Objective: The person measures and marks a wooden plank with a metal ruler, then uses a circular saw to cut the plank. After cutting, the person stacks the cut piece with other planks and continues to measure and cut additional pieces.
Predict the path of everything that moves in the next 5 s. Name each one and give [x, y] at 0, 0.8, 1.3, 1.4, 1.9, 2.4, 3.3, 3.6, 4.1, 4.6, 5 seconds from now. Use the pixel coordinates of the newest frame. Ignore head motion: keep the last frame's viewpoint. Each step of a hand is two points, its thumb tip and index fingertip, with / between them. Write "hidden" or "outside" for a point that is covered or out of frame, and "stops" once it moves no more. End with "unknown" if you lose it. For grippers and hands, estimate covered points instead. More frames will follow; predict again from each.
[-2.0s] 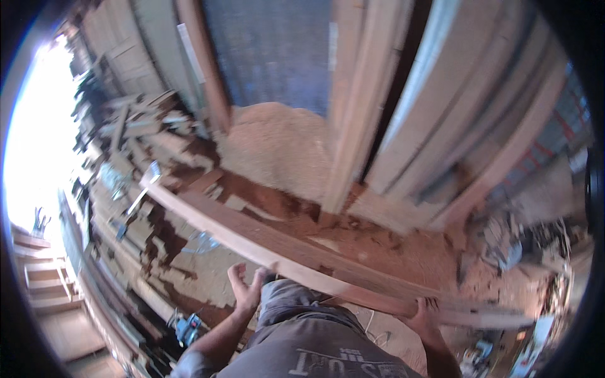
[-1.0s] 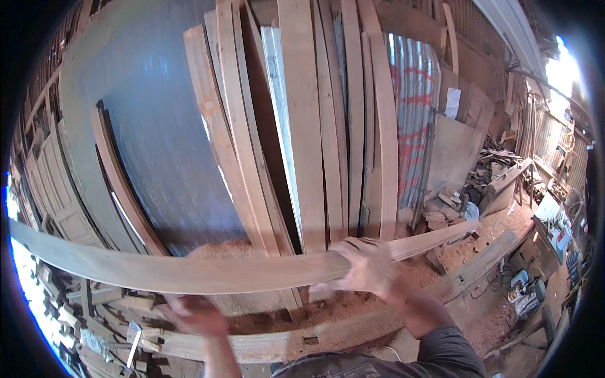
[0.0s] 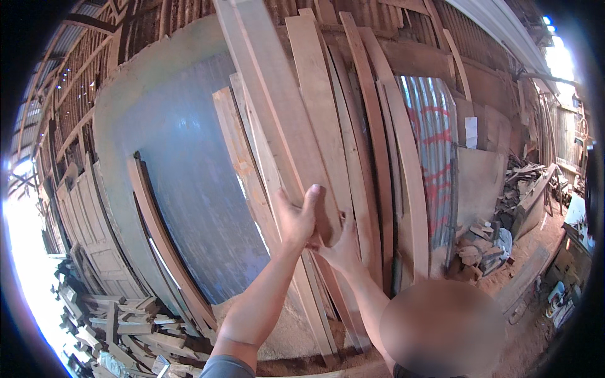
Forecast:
long reddish-brown wooden plank: [302, 170] [345, 173] [340, 154] [338, 164] stops
long pale wooden plank: [271, 184] [271, 184] [271, 184] [271, 184] [271, 184] [271, 184] [362, 302] [345, 320] [362, 344] [451, 338] [452, 340]
left hand: [317, 187]/[295, 186] outside outside outside outside [299, 308]/[286, 298] [389, 307]/[365, 302] [386, 314]/[355, 304] [338, 370]/[329, 333] outside outside
right hand: [306, 244]/[346, 207] [344, 202]/[366, 174] [343, 194]/[359, 179] [310, 207]/[328, 193] [302, 219]/[311, 224] [311, 233]/[326, 223] unknown

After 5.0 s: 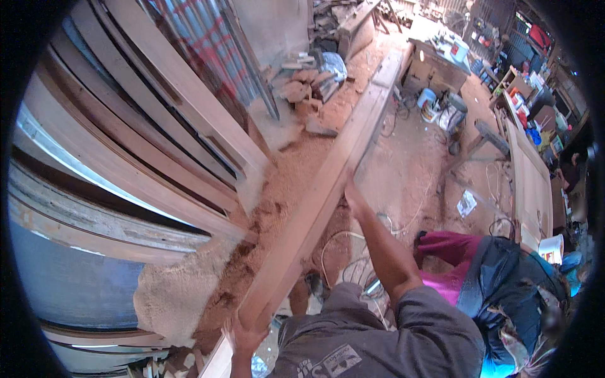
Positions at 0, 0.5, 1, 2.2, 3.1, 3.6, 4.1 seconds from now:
long pale wooden plank: [307, 222] [295, 247] [298, 269] [304, 241] [333, 156] [355, 126] [358, 147]
red and grey circular saw: hidden [359, 315] [348, 323] [351, 324] [421, 194] [445, 105] [431, 72]
left hand: [268, 330]/[237, 309] [287, 312]/[254, 282] [285, 290]/[276, 267] [284, 292]/[272, 268] [288, 278]/[268, 258] [329, 180]/[308, 177] [321, 205]/[301, 201]
right hand: [350, 172]/[339, 180] [357, 300]/[360, 308] [355, 342]/[355, 343] [356, 322]/[360, 316] [418, 196]/[417, 192] [449, 105]/[445, 110] [436, 69]/[434, 75]

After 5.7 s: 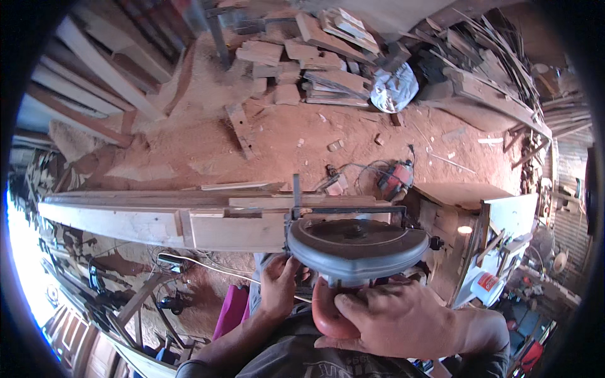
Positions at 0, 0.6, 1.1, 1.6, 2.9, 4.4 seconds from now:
red and grey circular saw: [355, 257] [350, 261] [356, 261] [353, 263] [353, 261] [343, 252]
left hand: [298, 255]/[305, 261] [295, 268]/[298, 262] [296, 264]/[299, 258] [296, 268]/[297, 259] [292, 264]/[295, 260] [285, 257]/[289, 262]
right hand: [328, 340]/[355, 301] [342, 333]/[360, 308] [346, 324]/[365, 305] [346, 317]/[363, 301] [354, 319]/[357, 298] [321, 342]/[347, 304]

